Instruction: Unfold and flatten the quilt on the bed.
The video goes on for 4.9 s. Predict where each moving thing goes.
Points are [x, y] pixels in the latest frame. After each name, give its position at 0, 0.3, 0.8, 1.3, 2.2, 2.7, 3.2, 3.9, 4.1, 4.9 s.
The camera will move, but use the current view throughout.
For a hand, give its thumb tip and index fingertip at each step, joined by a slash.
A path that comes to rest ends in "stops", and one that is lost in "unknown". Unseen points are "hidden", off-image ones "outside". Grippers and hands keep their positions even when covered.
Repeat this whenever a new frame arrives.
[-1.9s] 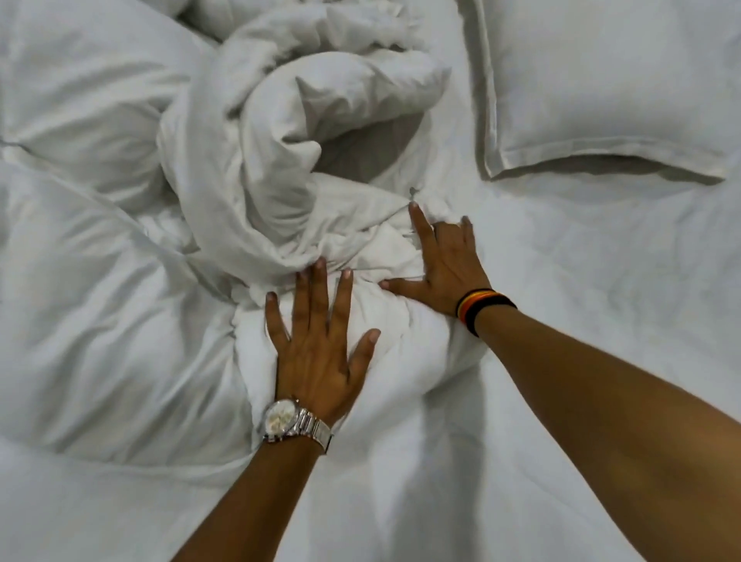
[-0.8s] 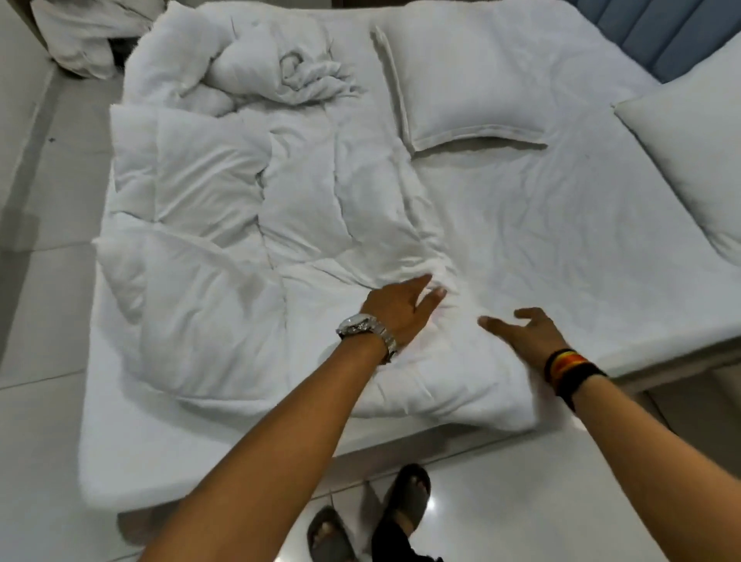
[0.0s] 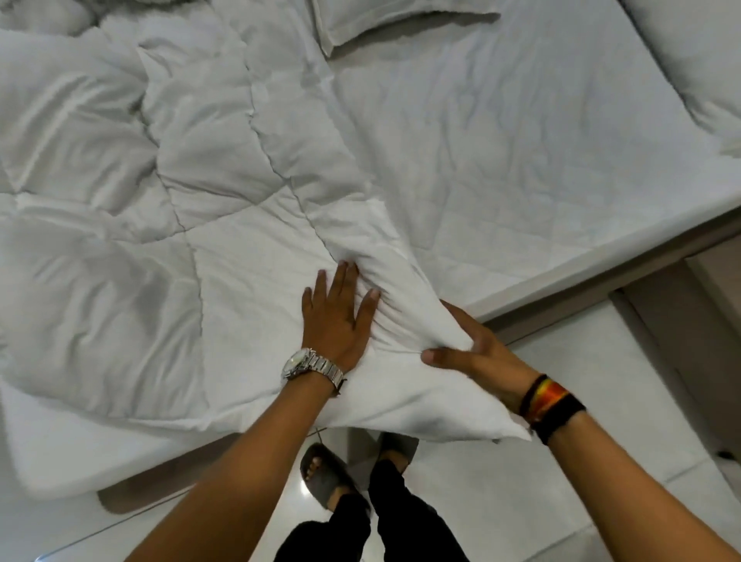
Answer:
white quilt: [197, 197] [188, 208] [182, 219] [74, 274] [147, 284] [145, 255] [197, 245] [198, 261] [173, 243] [131, 210]
left hand: [372, 293]/[350, 263] [376, 326]/[363, 297] [94, 376]/outside outside [14, 560]/outside [213, 374]/[185, 343] [313, 335]/[277, 311] [264, 361]/[236, 334] [93, 398]/[56, 387] outside
right hand: [423, 359]/[429, 308] [423, 362]/[454, 313] [132, 371]/[146, 311] [85, 377]/[99, 322] [172, 433]/[185, 383] [257, 344]/[268, 304] [356, 352]/[415, 308] [328, 340]/[351, 294] [214, 357]/[227, 311] [73, 299]/[99, 259]

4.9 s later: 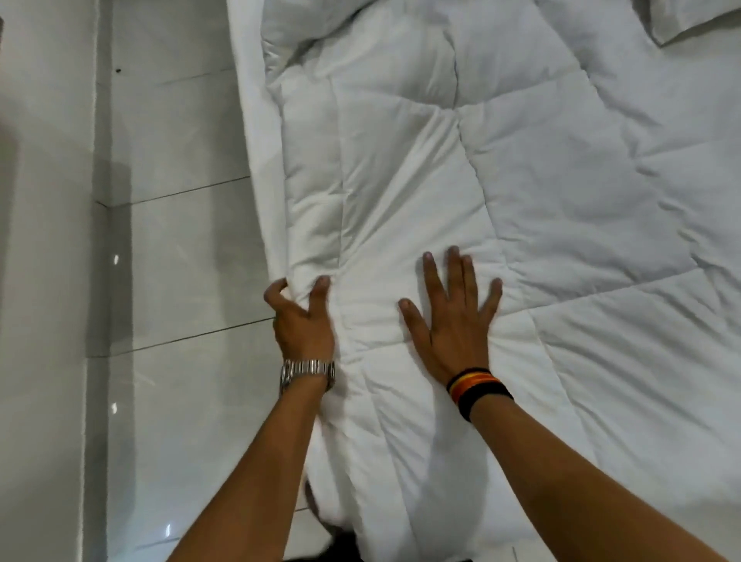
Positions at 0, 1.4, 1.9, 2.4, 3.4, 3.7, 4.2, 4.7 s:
white quilt: [509, 209] [375, 29] [358, 12] outside outside outside outside outside
left hand: [328, 279]/[292, 284] outside outside outside outside outside outside outside
right hand: [408, 303]/[432, 260] [333, 5]/outside [299, 32]/[337, 28] outside outside outside outside outside

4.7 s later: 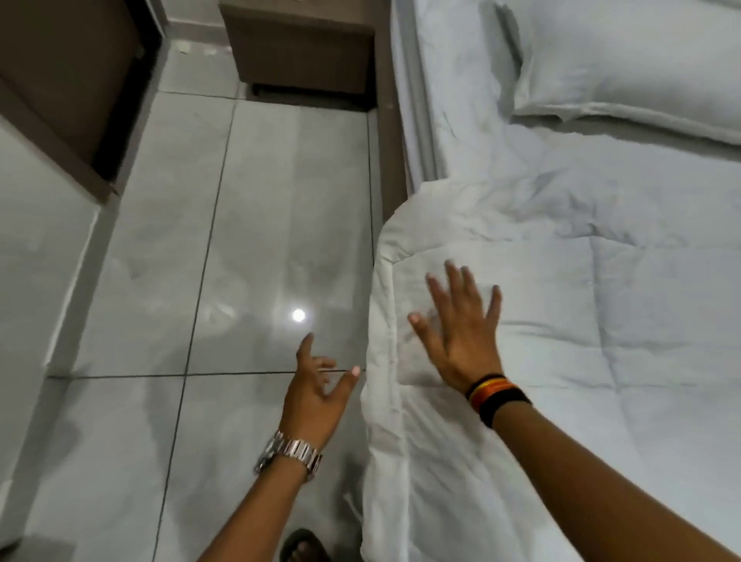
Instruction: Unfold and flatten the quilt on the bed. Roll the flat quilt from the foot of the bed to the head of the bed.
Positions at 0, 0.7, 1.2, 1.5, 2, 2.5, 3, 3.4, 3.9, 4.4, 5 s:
white quilt: [591, 382] [684, 287] [676, 259] [671, 297] [649, 318] [524, 370] [514, 374] [613, 354] outside outside outside
left hand: [358, 370]/[311, 330] [503, 222]/[484, 171] [429, 190]/[415, 176] [408, 233]/[408, 210] [441, 236]/[437, 196] [393, 290]/[387, 313] [377, 286]/[376, 306] [357, 209]/[361, 231] outside/[734, 88] [593, 183]/[504, 165] [557, 191]/[515, 161]
right hand: [416, 314]/[430, 275] [493, 245]/[524, 234] [480, 233]/[513, 243] [479, 339]/[526, 360] [517, 467]/[577, 532] [414, 541]/[393, 500] [406, 524]/[395, 503] outside outside outside outside

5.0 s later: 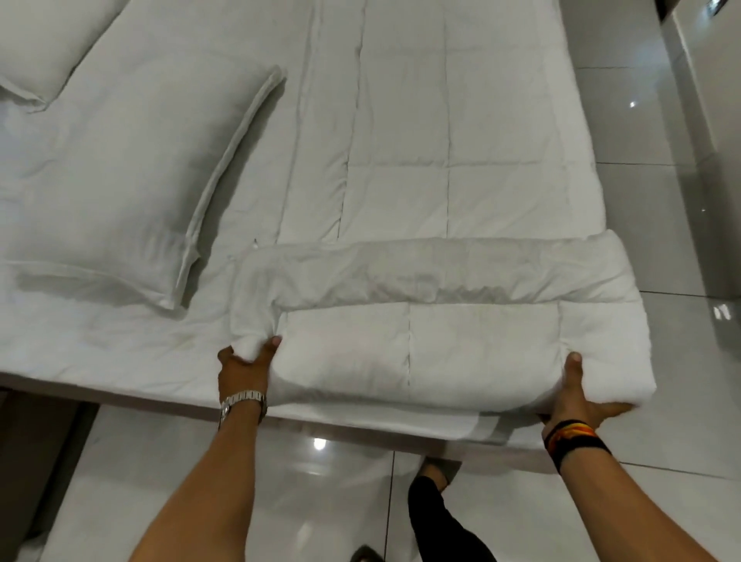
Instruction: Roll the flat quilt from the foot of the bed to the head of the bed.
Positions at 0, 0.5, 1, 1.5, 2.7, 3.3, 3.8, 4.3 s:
white quilt: [440, 220] [427, 226] [403, 279] [385, 273] [423, 152] [407, 364] [430, 199] [432, 188]
left hand: [280, 337]/[237, 351] [250, 362]/[298, 386] [264, 398]/[257, 412] [189, 346]/[185, 359] [301, 246]/[283, 274] [203, 427]/[205, 457] [257, 283]/[273, 301] [301, 231]/[318, 244]
right hand: [572, 351]/[631, 398] [569, 350]/[565, 363] [567, 425]/[580, 439] [615, 373]/[649, 410] [553, 238]/[564, 265] [625, 510]/[585, 494] [622, 350]/[599, 358] [565, 252]/[561, 301]

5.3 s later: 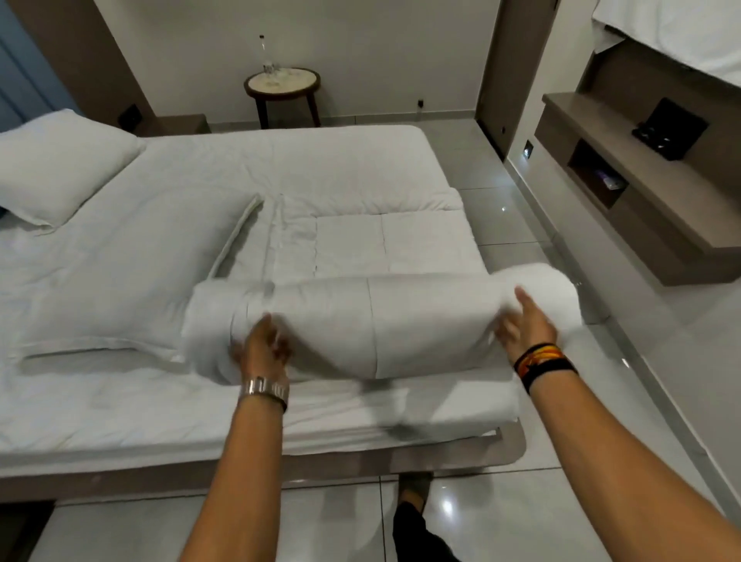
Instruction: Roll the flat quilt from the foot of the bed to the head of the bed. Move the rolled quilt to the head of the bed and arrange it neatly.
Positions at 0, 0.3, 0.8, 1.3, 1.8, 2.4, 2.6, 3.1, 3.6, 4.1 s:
white quilt: [376, 307] [371, 256] [366, 240] [374, 254] [393, 341] [382, 325] [381, 310] [379, 312] [375, 306] [374, 313]
left hand: [270, 309]/[253, 325] [280, 286]/[289, 296] [309, 265]/[314, 280] [324, 285]/[311, 299] [309, 377]/[317, 398] [350, 319]/[322, 296] [346, 290]/[322, 270] [327, 285]/[298, 273] [313, 271]/[275, 273] [307, 282]/[272, 281]
right hand: [514, 289]/[521, 305] [487, 267]/[500, 286] [445, 245]/[448, 275] [450, 280]/[457, 286] [491, 344]/[512, 346] [407, 306]/[418, 287] [396, 280]/[406, 263] [414, 281]/[424, 260] [423, 264]/[436, 254] [417, 254]/[433, 248]

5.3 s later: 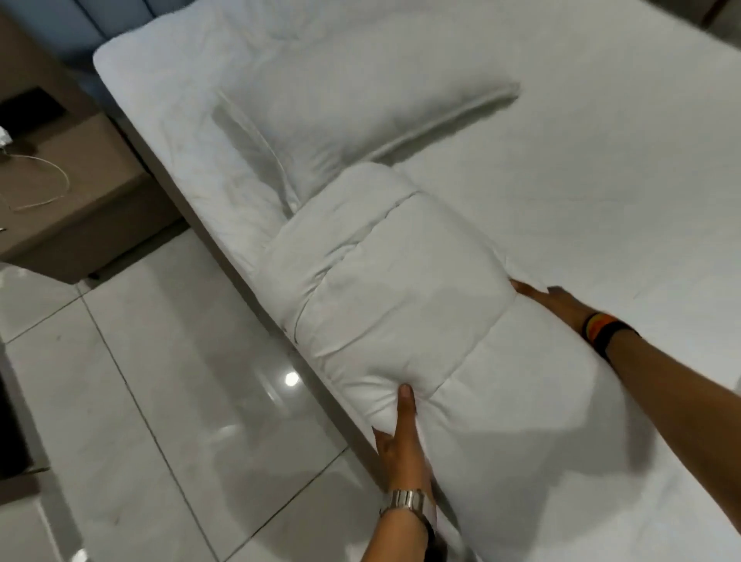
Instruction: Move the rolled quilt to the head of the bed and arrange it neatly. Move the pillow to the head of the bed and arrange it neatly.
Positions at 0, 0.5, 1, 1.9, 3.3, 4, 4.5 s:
white quilt: [475, 377] [325, 167] outside outside outside stops
white pillow: [365, 93] [365, 93] [365, 93] [365, 93] [361, 127] [335, 9] outside
left hand: [408, 386]/[381, 403] [176, 134]/[210, 174] outside outside [283, 54]/[286, 64] outside outside

